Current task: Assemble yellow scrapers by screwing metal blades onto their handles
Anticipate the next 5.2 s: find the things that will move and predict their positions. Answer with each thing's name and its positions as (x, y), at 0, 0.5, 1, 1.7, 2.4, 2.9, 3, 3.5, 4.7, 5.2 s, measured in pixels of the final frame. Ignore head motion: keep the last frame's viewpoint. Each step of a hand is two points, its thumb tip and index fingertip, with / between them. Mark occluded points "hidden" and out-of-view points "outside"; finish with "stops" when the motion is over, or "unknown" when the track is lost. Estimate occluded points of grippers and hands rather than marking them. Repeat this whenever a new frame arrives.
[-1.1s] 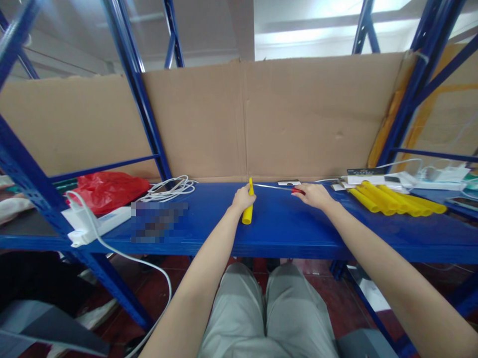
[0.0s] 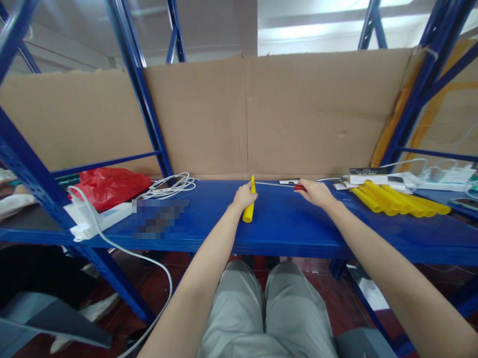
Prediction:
yellow scraper: (250, 202) (250, 202) (252, 200) (257, 197) (259, 199) (259, 190) (259, 189) (260, 195) stops
red-handled screwdriver: (297, 187) (296, 189) (302, 189) (315, 194) (318, 193) (318, 193) (318, 193) (315, 189) stops
left hand: (255, 194)/(251, 183) (255, 194)/(252, 182) (257, 192)/(250, 183) (260, 196)/(257, 189) (261, 197)/(264, 192) (261, 194)/(264, 195) (260, 190)/(261, 192) (255, 185)/(256, 189) (254, 184)/(257, 186) (257, 182)/(259, 181)
right hand: (296, 189)/(297, 187) (296, 191)/(296, 191) (302, 191)/(303, 191) (320, 195)/(316, 194) (325, 195)/(318, 188) (324, 194)/(317, 187) (325, 194)/(320, 189) (332, 191)/(331, 187) (316, 189)/(313, 187) (295, 183)/(301, 182)

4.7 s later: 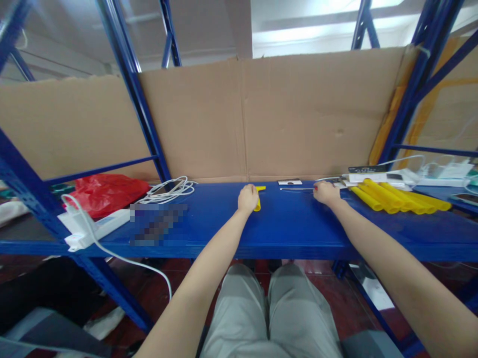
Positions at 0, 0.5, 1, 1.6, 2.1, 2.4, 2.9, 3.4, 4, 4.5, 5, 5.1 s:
yellow scraper: (258, 197) (259, 196) (258, 196) (258, 197) (257, 200) (257, 200) (257, 200) (257, 200) (255, 199) (252, 193) (246, 188) (246, 188)
black and white card sleeve: (290, 183) (290, 183) (290, 178) (290, 173) (277, 171) (270, 179) (268, 177) (268, 176) (272, 181) (273, 181) (265, 187) (265, 187)
left hand: (252, 186)/(256, 188) (256, 184)/(258, 183) (260, 186)/(262, 185) (257, 186)/(259, 185) (255, 189)/(257, 185) (261, 185)/(261, 182) (256, 182)/(258, 185) (254, 187)/(255, 189) (261, 199)/(253, 195) (254, 192)/(251, 188) (247, 182)/(248, 179) (246, 181)/(247, 179)
right hand: (315, 189)/(313, 187) (295, 184)/(300, 182) unknown

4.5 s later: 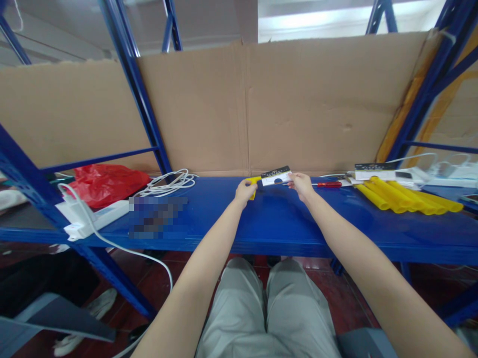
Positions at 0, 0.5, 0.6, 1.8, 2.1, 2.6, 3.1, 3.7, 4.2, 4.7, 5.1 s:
yellow scraper: (253, 188) (248, 182) (248, 182) (256, 183) (255, 182) (256, 182) (271, 189) (274, 197) (275, 198) (272, 199) (271, 196)
black and white card sleeve: (276, 176) (267, 182) (267, 182) (259, 183) (261, 179) (261, 180) (263, 177) (266, 178) (264, 180) (258, 185) (256, 182)
left hand: (256, 187)/(252, 183) (248, 176)/(250, 173) (248, 175)/(249, 173) (250, 176)/(252, 172) (257, 175)/(250, 165) (254, 175)/(248, 166) (250, 167)/(258, 167) (261, 182)/(262, 181) (260, 183)/(260, 176) (252, 185)/(248, 181) (246, 184)/(244, 179)
right hand: (287, 174)/(288, 176) (281, 179)/(280, 178) (280, 180)/(279, 178) (271, 183)/(274, 183) (274, 179)/(277, 180) (273, 180)/(275, 181) (276, 178)/(277, 179) (269, 185)/(271, 181) (267, 194)/(270, 176) (266, 200)/(274, 176) (268, 200)/(267, 176)

